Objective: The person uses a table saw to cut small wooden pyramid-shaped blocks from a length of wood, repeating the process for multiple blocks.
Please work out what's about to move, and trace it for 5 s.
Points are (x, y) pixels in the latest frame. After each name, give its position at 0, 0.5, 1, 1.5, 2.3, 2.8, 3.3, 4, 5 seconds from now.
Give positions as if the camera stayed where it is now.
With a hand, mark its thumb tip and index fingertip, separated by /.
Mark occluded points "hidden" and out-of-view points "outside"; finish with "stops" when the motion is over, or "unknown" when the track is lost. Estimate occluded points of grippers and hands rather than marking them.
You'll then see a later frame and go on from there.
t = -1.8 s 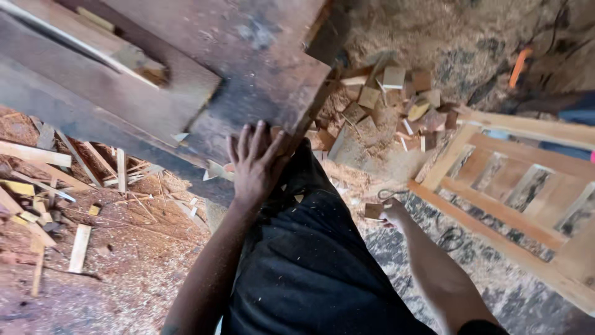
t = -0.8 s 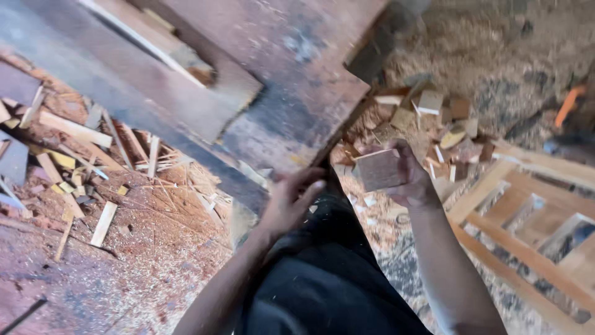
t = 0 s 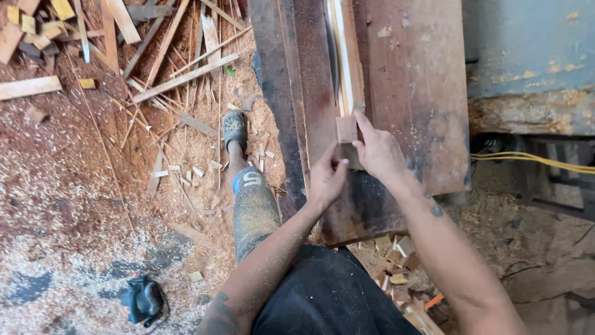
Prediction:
small brown wooden block: (347, 129) (345, 104) (344, 82) (349, 126) (354, 138) (350, 121) (349, 100) (345, 62) (356, 139)
left hand: (344, 161)/(334, 139) (360, 151)/(335, 116) (362, 176)/(349, 150) (352, 163)/(356, 161) (339, 144)/(334, 129) (353, 160)/(339, 132) (351, 142)/(338, 110) (355, 190)/(356, 183) (342, 148)/(337, 139)
right hand: (356, 142)/(357, 108) (354, 117)/(355, 83) (353, 95)/(353, 59) (358, 137)/(356, 105) (366, 151)/(365, 122) (361, 133)/(357, 102) (355, 113)/(355, 80) (351, 73)/(349, 37) (365, 152)/(363, 120)

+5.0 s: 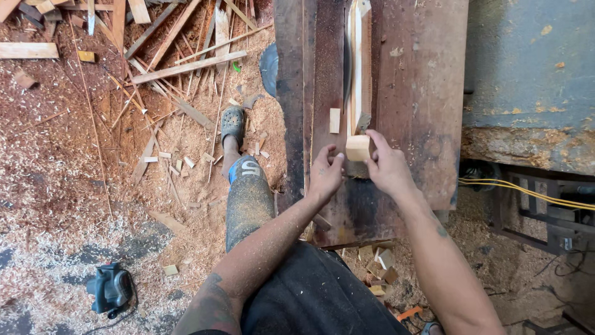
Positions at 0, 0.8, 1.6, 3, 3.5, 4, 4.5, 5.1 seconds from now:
small brown wooden block: (358, 148) (354, 108) (358, 161) (354, 116) (357, 84) (364, 167) (313, 306) hidden
left hand: (343, 155)/(338, 146) (363, 149)/(352, 123) (351, 178)/(355, 177) (360, 159)/(354, 125) (372, 201)/(371, 182) (314, 209)/(329, 190) (279, 200)/(286, 195) (248, 206)/(248, 199)
right hand: (365, 161)/(367, 131) (361, 118)/(365, 88) (359, 177)/(370, 154) (359, 125)/(365, 97) (361, 90)/(366, 59) (366, 181)/(379, 155) (314, 311)/(322, 297) (366, 290)/(375, 304)

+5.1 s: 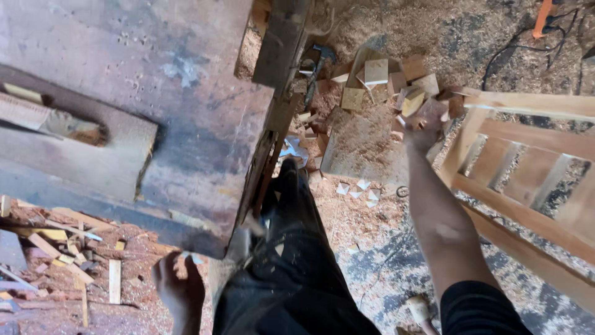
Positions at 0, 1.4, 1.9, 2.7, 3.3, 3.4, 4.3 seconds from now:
small reddish wooden block: (430, 113) (185, 176) (116, 147) (73, 116) (24, 97) outside (129, 145)
left hand: (188, 251)/(179, 249) (170, 185)/(177, 170) (149, 152)/(145, 144) (139, 130)/(107, 128) (164, 161)/(152, 145) (163, 161)/(154, 147) (128, 140)/(127, 119)
right hand: (405, 116)/(438, 107) (207, 185)/(190, 150) (134, 146)/(91, 121) (84, 120)/(34, 100) (37, 98)/outside (13, 103)/outside (128, 155)/(88, 145)

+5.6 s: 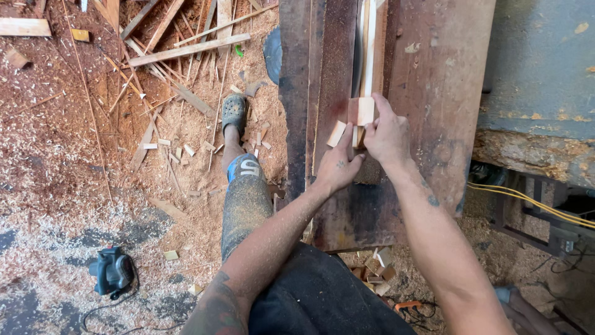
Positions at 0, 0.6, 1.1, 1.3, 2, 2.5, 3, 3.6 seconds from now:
small reddish wooden block: (363, 111) (368, 72) (359, 167) (360, 171) (360, 132) (361, 104) (361, 122) (362, 172)
left hand: (362, 158)/(346, 119) (355, 195)/(353, 183) (350, 174)/(355, 171) (349, 170)/(355, 166) (369, 177)/(354, 142) (374, 162)/(362, 132) (366, 182)/(364, 174) (354, 163)/(365, 157)
right hand: (368, 125)/(375, 93) (372, 86)/(378, 51) (359, 188)/(380, 163) (372, 184)/(377, 153) (365, 143)/(372, 113) (368, 113)/(375, 82) (367, 130)/(374, 99) (376, 184)/(369, 152)

